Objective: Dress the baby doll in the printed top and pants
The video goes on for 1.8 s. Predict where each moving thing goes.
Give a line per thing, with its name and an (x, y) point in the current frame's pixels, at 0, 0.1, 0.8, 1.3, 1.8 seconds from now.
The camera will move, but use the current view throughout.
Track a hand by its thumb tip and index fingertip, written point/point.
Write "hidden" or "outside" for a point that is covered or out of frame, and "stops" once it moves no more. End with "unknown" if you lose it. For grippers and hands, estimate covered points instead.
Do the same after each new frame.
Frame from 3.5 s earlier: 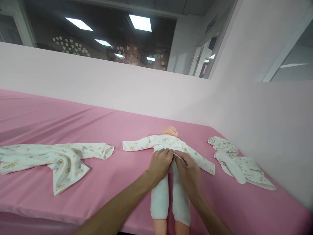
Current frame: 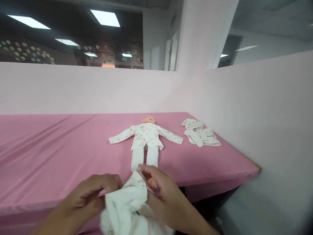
printed baby pants: (131, 208) (137, 206) (146, 185) (136, 190) (145, 197)
right hand: (143, 185)/(140, 170) (146, 181)/(138, 183) (158, 158)/(155, 160) (163, 167)/(162, 171) (169, 162)/(172, 170)

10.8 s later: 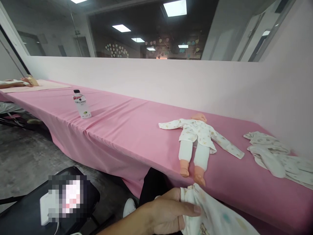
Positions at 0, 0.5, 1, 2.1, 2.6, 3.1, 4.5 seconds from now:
printed baby pants: (213, 214) (206, 218) (181, 198) (187, 180) (180, 164) (187, 172) (184, 177)
left hand: (203, 212)/(211, 204) outside/(217, 219) (174, 184)/(181, 186) (186, 152)/(193, 149) (189, 151)/(197, 150) (193, 159)/(198, 162) (181, 164)/(186, 154)

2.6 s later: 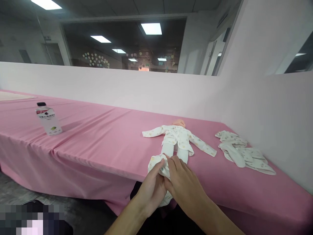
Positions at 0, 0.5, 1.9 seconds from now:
printed baby pants: (159, 171) (166, 179) (165, 184)
left hand: (165, 157)/(173, 155) (169, 165)/(174, 166) (162, 170)/(167, 160)
right hand: (172, 176)/(165, 165) (174, 163)/(171, 165) (164, 196)/(160, 187)

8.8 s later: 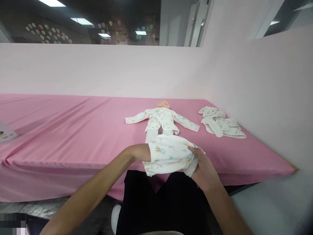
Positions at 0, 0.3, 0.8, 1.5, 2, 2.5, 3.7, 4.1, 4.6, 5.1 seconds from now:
printed baby pants: (170, 155) (164, 169) (170, 171) (162, 181) (172, 175) (172, 165) (167, 162) (169, 159) (170, 156) (166, 156)
left hand: (163, 155)/(163, 159) (163, 153)/(164, 158) (164, 170)/(161, 176) (168, 156)/(172, 157) (175, 148)/(180, 144) (171, 145)/(172, 149) (174, 149)/(174, 152) (169, 148)/(176, 147) (166, 160)/(170, 148) (157, 152)/(157, 149)
right hand: (187, 145)/(179, 139) (176, 152)/(166, 147) (172, 159)/(165, 150) (165, 176)/(163, 185) (187, 164)/(186, 164) (184, 149)/(180, 145) unknown

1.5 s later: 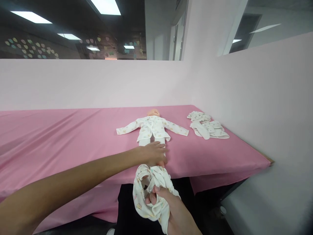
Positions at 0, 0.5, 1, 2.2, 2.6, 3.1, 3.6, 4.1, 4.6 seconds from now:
printed baby pants: (154, 191) (165, 184) (164, 173) (159, 170) (161, 167) (162, 163) (158, 164) (159, 165) (157, 162)
left hand: (160, 164)/(165, 164) (166, 155)/(170, 151) (163, 153)/(164, 157) (164, 156)/(165, 159) (160, 155)/(166, 154) (158, 169)/(161, 156) (149, 161)/(149, 158) (150, 174)/(152, 158) (146, 161)/(149, 155)
right hand: (157, 185)/(155, 195) (178, 170)/(177, 170) (173, 155)/(170, 151) unknown

